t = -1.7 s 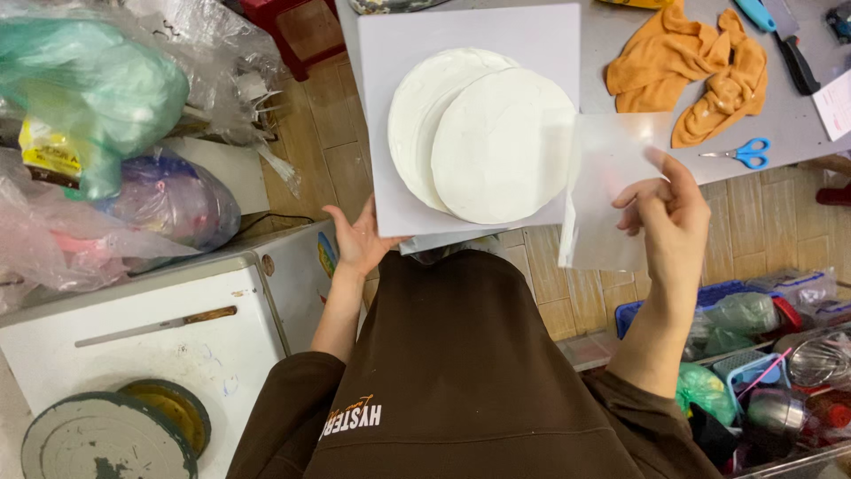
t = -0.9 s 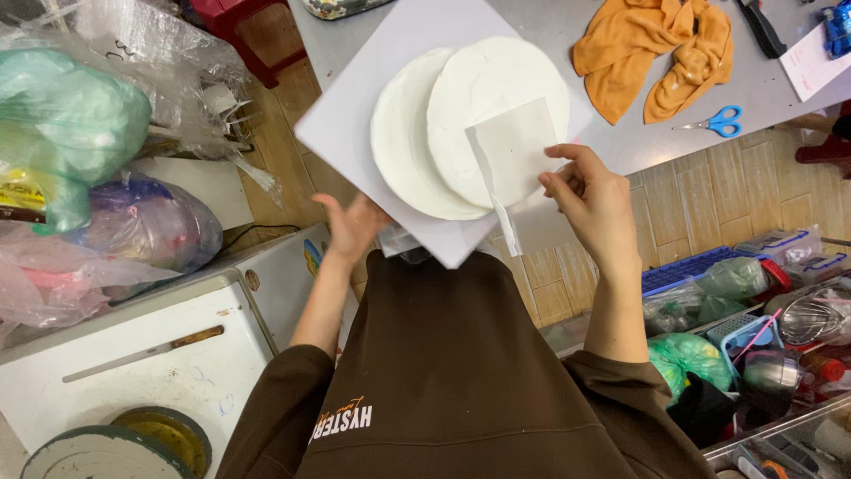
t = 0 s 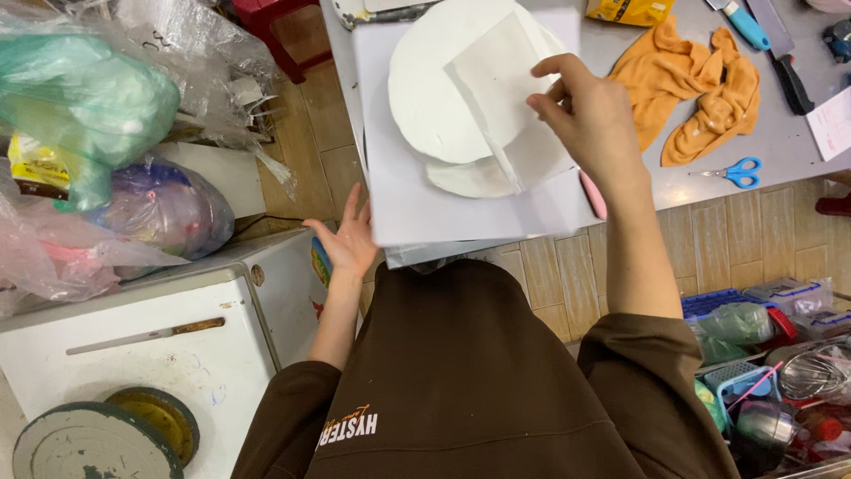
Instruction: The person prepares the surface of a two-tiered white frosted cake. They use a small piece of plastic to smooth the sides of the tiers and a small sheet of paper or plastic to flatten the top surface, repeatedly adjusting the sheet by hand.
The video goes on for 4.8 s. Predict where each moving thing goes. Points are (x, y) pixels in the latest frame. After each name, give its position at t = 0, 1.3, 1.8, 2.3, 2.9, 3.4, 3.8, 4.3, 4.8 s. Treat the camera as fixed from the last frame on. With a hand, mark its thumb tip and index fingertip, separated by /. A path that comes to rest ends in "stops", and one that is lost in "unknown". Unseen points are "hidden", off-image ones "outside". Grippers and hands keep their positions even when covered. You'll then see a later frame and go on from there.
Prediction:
two-tier white frosted cake on square board: (475, 106) (461, 137) (457, 140) (443, 137) (479, 139) (474, 130) (474, 120) (492, 116) (485, 136)
translucent plastic scraper sheet: (512, 101) (426, 176) (593, 126) (517, 208) (575, 146) (538, 194) (544, 165) (578, 125) (603, 155)
left hand: (299, 224)/(358, 186) (330, 219)/(404, 205) (325, 218)/(398, 201) (329, 246)/(391, 204) (392, 298)/(430, 238) (422, 280)/(468, 234) (411, 277)/(449, 231) (355, 276)/(401, 213) (340, 259)/(377, 211)
right hand: (533, 99)/(542, 76) (428, 168)/(427, 153) (616, 123)/(620, 101) (546, 204)/(539, 188) (603, 136)/(605, 121) (556, 182)/(552, 170) (579, 154)/(573, 139) (607, 113)/(612, 97) (629, 145)/(633, 129)

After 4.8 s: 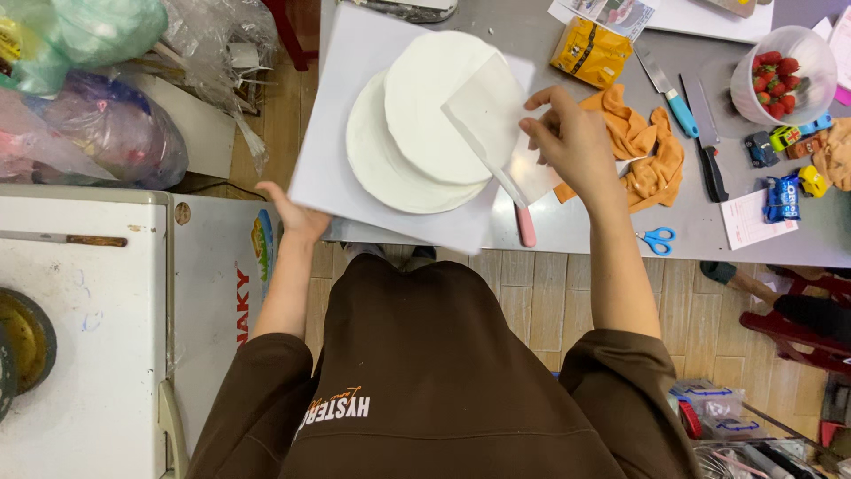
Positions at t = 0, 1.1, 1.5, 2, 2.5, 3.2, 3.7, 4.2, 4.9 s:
two-tier white frosted cake on square board: (432, 122) (394, 113) (396, 100) (392, 96) (389, 105) (393, 120) (403, 126) (426, 111) (427, 95)
translucent plastic scraper sheet: (503, 128) (432, 115) (563, 88) (467, 165) (478, 148) (474, 193) (487, 197) (499, 181) (507, 170)
left hand: (255, 188)/(313, 163) (276, 220)/(353, 194) (261, 214)/(331, 182) (288, 216)/(357, 195) (289, 228)/(351, 209) (327, 221)/(391, 206) (303, 214)/(364, 200) (315, 202)/(370, 190) (324, 212)/(385, 204)
right hand: (524, 123)/(531, 110) (451, 86)/(451, 70) (573, 145)/(589, 88) (471, 198)/(476, 187) (479, 183)/(481, 170) (468, 223)/(473, 214) (477, 225)/(482, 212) (488, 212)/(494, 202) (493, 200)/(498, 194)

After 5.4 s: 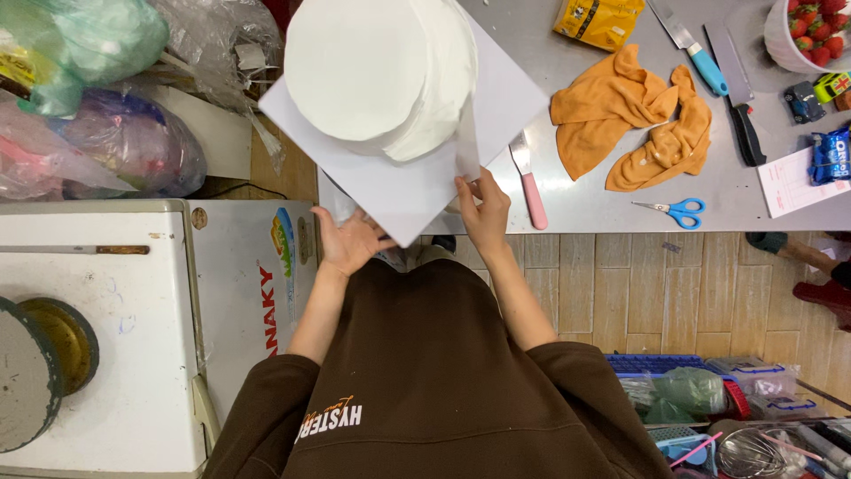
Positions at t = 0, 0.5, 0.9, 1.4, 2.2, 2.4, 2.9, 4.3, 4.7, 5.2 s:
two-tier white frosted cake on square board: (388, 77) (377, 80) (385, 79) (386, 79) (412, 88) (414, 96) (414, 97) (404, 90) (403, 89) (405, 82)
translucent plastic scraper sheet: (468, 144) (537, 129) (441, 162) (450, 152) (505, 146) (518, 144) (535, 123) (610, 126) (597, 173) (517, 183)
left hand: (309, 207)/(377, 193) (287, 203)/(363, 189) (292, 205)/(371, 189) (282, 201)/(365, 184) (259, 196)/(330, 173) (232, 198)/(300, 155) (252, 203)/(322, 176) (246, 200)/(319, 171) (266, 212)/(331, 187) (295, 210)/(348, 190)
right hand: (462, 178)/(468, 164) (511, 178)/(516, 164) (462, 167)/(458, 159) (460, 152)/(456, 145) (519, 147)/(519, 144) (533, 149)/(537, 142) (523, 159)/(525, 149) (567, 170)/(591, 149) (606, 200)/(601, 191) (533, 200)/(538, 187)

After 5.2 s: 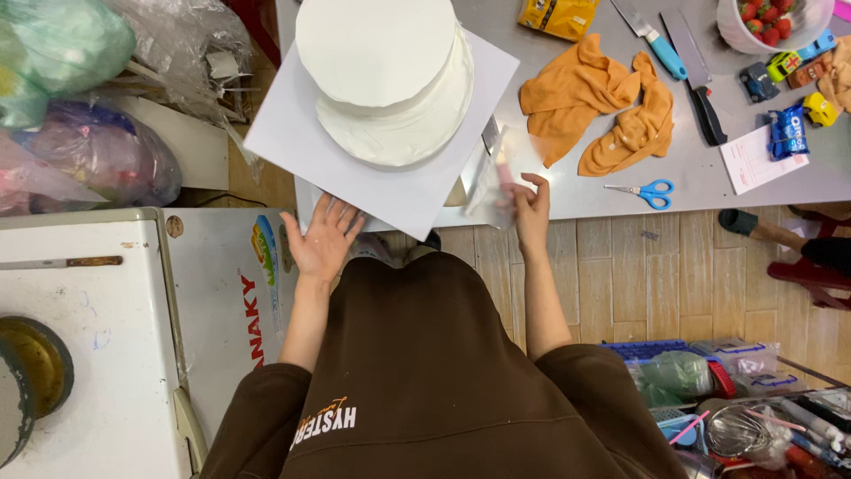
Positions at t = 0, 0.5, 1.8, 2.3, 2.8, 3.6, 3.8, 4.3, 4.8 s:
two-tier white frosted cake on square board: (386, 80) (376, 73) (368, 63) (373, 60) (380, 82) (410, 102) (412, 101) (412, 103) (402, 92)
translucent plastic scraper sheet: (503, 176) (502, 177) (473, 132) (467, 126) (543, 174) (482, 169) (473, 178) (545, 131) (514, 105)
left hand: (282, 213)/(335, 191) (351, 225)/(373, 209) (344, 183)/(367, 182) (341, 185)/(366, 185) (309, 186)/(336, 181) (275, 206)/(326, 180) (270, 206)/(319, 177) (268, 205)/(317, 176) (318, 204)/(371, 197)
right hand: (519, 191)/(523, 178) (527, 182)/(528, 173) (485, 130)/(491, 100) (447, 141)/(470, 100) (559, 190)/(581, 136) (504, 164)/(496, 157) (486, 177)/(486, 168) (536, 149)/(539, 143) (497, 142)/(501, 131)

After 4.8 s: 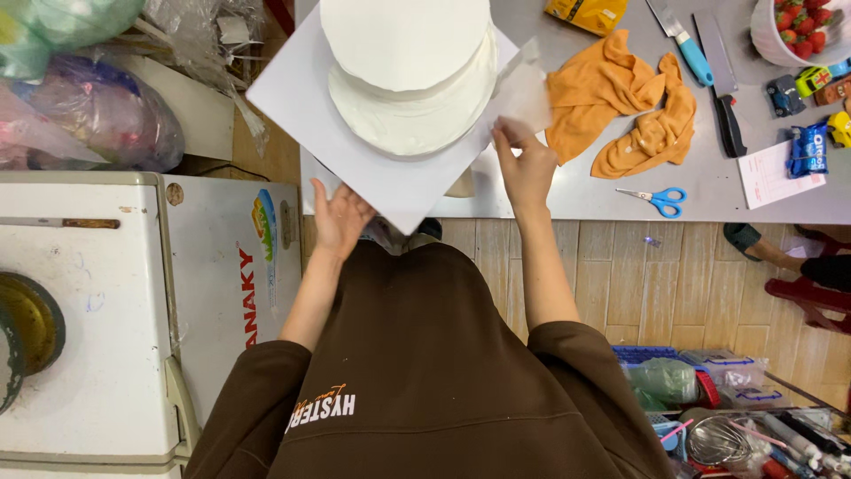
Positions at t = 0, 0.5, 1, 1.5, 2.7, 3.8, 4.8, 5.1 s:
two-tier white frosted cake on square board: (406, 69) (398, 66) (402, 61) (410, 82) (376, 57) (374, 68) (403, 54) (417, 54)
translucent plastic scraper sheet: (519, 93) (513, 96) (574, 100) (552, 80) (479, 101) (502, 136) (497, 110) (521, 108)
left hand: (308, 178)/(364, 177) (299, 183)/(355, 169) (267, 180)/(321, 155) (239, 186)/(307, 153) (291, 193)/(356, 175) (256, 192)/(317, 148) (265, 195)/(331, 155) (261, 190)/(325, 147)
right hand: (497, 130)/(503, 119) (489, 135)/(495, 125) (560, 139)/(557, 125) (541, 128)/(546, 109) (469, 145)/(473, 121) (513, 138)/(518, 135) (488, 117)/(495, 118) (515, 115)/(522, 112)

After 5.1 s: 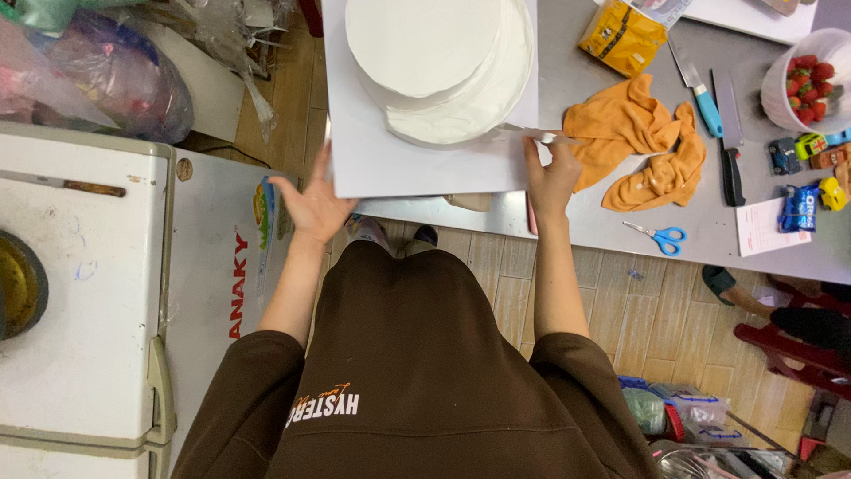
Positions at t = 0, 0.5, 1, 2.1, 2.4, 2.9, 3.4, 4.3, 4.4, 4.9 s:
two-tier white frosted cake on square board: (439, 67) (448, 83) (432, 98) (405, 86) (402, 74) (436, 54) (452, 58) (447, 73) (445, 72) (433, 61)
translucent plastic scraper sheet: (535, 133) (540, 147) (525, 158) (609, 106) (642, 126) (651, 162) (633, 134) (599, 21) (591, 21) (537, 20)
left hand: (263, 178)/(335, 144) (243, 178)/(304, 132) (247, 178)/(306, 132) (273, 161)/(343, 152) (231, 163)/(295, 118) (299, 163)/(363, 150) (340, 175)/(372, 165) (305, 168)/(351, 157) (314, 172)/(357, 165) (310, 201)/(382, 184)
right hand: (528, 139)/(534, 138) (543, 150)/(547, 145) (535, 157)/(535, 150) (589, 147)/(596, 129) (606, 169)/(631, 143) (670, 181)/(651, 169) (627, 165)/(619, 150) (569, 85)/(588, 48) (562, 80)/(582, 43) (515, 77)/(528, 38)

